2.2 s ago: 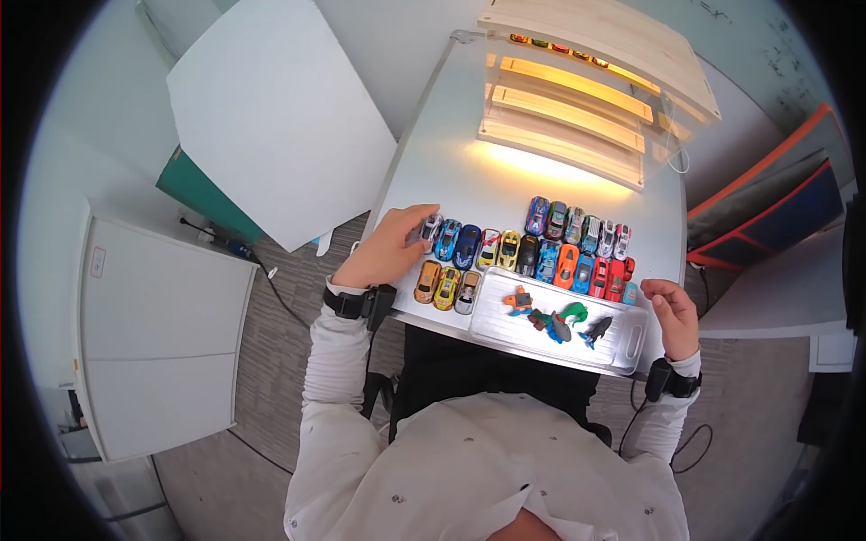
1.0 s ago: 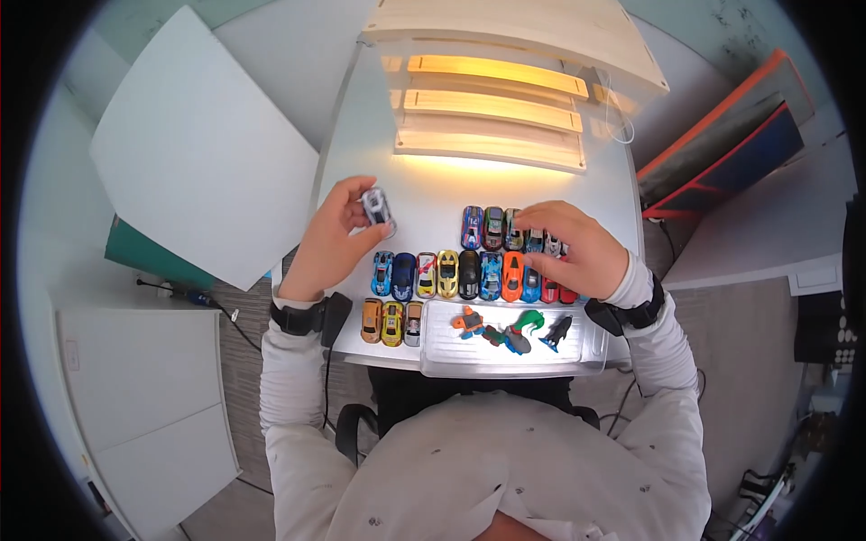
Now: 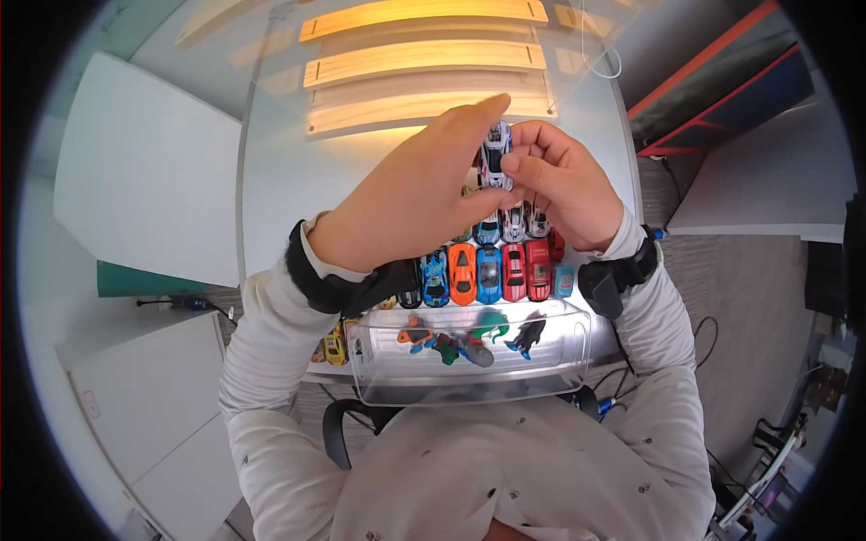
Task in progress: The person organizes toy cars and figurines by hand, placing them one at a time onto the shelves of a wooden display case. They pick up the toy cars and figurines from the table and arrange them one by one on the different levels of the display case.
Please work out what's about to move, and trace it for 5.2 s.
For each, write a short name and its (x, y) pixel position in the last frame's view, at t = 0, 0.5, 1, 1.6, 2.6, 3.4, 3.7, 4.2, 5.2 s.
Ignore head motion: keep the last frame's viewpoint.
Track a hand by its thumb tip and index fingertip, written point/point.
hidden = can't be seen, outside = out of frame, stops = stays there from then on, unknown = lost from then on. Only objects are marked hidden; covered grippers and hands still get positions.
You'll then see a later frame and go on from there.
white and black toy car: (497, 154) (493, 56) hidden hidden hidden hidden hidden hidden hidden
left hand: (496, 192)/(503, 107) (485, 76)/(495, 26) outside outside outside outside outside outside outside
right hand: (510, 158)/(492, 145) (547, 131)/(523, 124) (531, 153)/(514, 143) (527, 164)/(510, 148) (523, 165)/(506, 150) (526, 170)/(510, 149) (525, 167)/(511, 148) (525, 167)/(511, 149) (532, 160)/(514, 145)

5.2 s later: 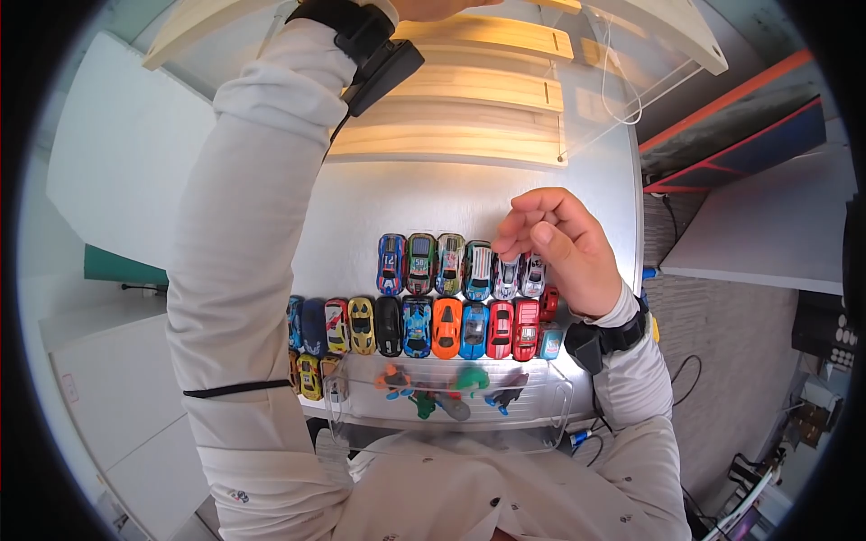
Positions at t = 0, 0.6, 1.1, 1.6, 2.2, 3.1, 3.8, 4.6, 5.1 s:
dark blue toy car with red and white decals: (390, 264) (390, 264) (390, 264) (391, 268) (386, 235) (537, 18) hidden hidden hidden
left hand: outside (435, 118)/(452, 64) (389, 293)/(404, 255) (380, 284)/(393, 249) (379, 268)/(392, 217) (549, 19)/outside outside outside (529, 0)/outside
right hand: (534, 226)/(516, 203) (582, 209)/(560, 194) (563, 201)/(548, 194) (552, 200)/(539, 194) (549, 205)/(535, 196) (547, 204)/(536, 196) (543, 210)/(536, 198) stops

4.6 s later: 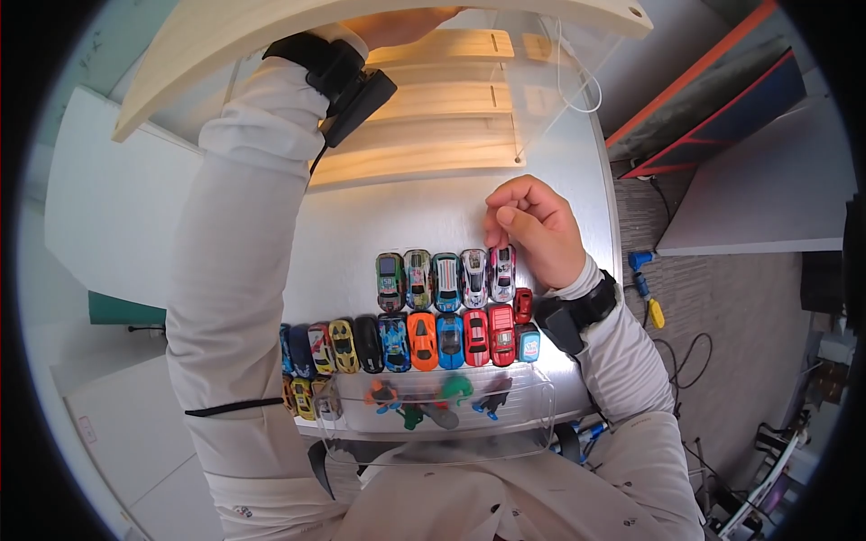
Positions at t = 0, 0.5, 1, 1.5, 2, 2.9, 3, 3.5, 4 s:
light blue patterned toy car: (287, 349) (287, 349) (287, 349) (287, 349) (287, 349) (282, 346) (283, 345) (279, 335) (286, 282)
left hand: (454, 5)/outside (456, 8)/outside (455, 7)/outside (402, 50)/(407, 8) (267, 318)/(265, 290) (281, 377)/(269, 343) (280, 377)/(270, 341) (277, 370)/(268, 336) (282, 322)/(275, 277)

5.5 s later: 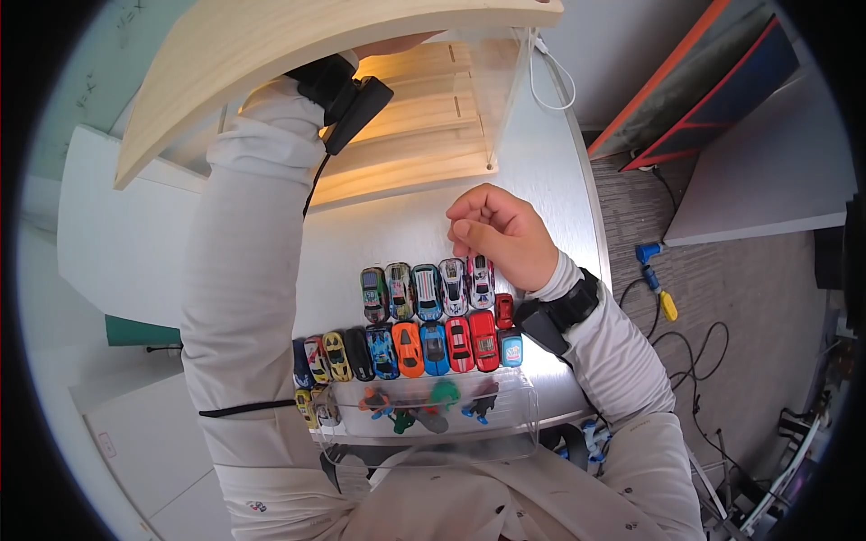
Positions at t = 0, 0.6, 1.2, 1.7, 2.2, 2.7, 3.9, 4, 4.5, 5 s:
left hand: (452, 25)/outside (448, 28)/outside (443, 32)/outside (410, 67)/(396, 27) (348, 205)/(356, 161) (263, 304)/(259, 283) (258, 277)/(263, 274) stops
right hand: (455, 230)/(451, 217) (455, 230)/(451, 216) (457, 229)/(450, 217) (459, 228)/(451, 215) (465, 217)/(456, 210) (471, 208)/(460, 201) (470, 200)/(461, 191) (471, 197)/(462, 189) (470, 202)/(458, 193) (468, 204)/(457, 194)

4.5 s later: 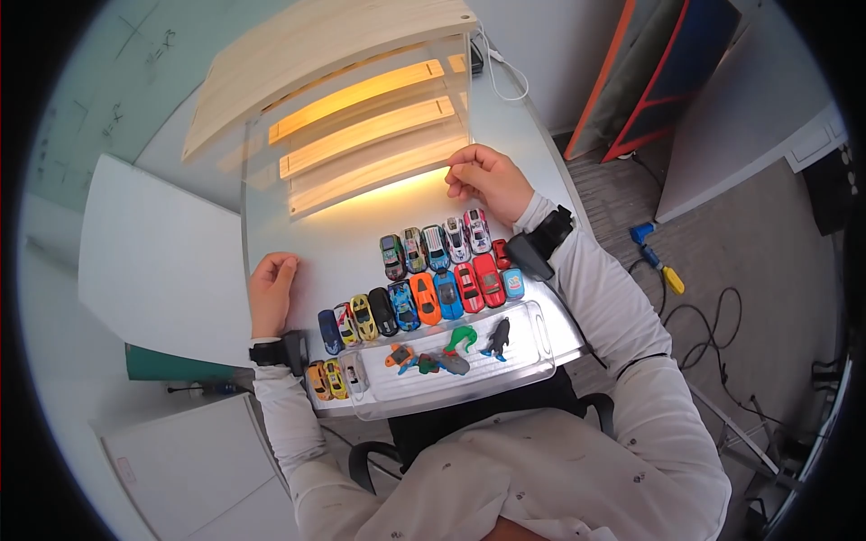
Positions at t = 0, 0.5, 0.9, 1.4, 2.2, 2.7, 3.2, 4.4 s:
green figurine with brown feet: (428, 364) (428, 364) (428, 364) (428, 364) (428, 364) (428, 364) (422, 365) (281, 145)
right hand: (458, 168)/(448, 165) (456, 170)/(447, 166) (456, 167)/(449, 164) (457, 166)/(448, 164) (458, 166)/(449, 164) (461, 190)/(449, 180) (432, 384)/(429, 364) (271, 142)/(286, 129)

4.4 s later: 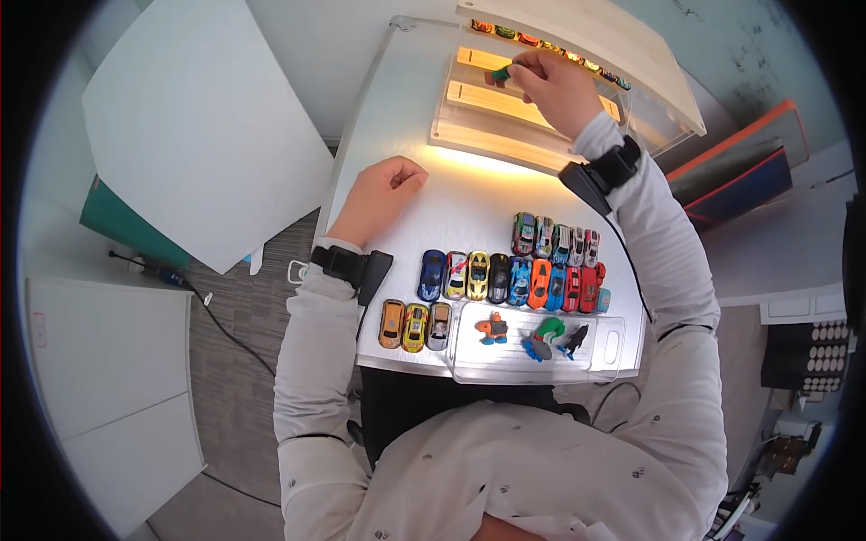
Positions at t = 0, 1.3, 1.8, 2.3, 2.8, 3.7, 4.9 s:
green figurine with brown feet: (499, 76) (468, 52) stops
right hand: (512, 69)/(516, 69) (479, 48)/(482, 42) (474, 45)/(482, 40) (487, 46)/(497, 46) (572, 174)/(568, 170) (593, 349)/(592, 330) (572, 361)/(569, 341)

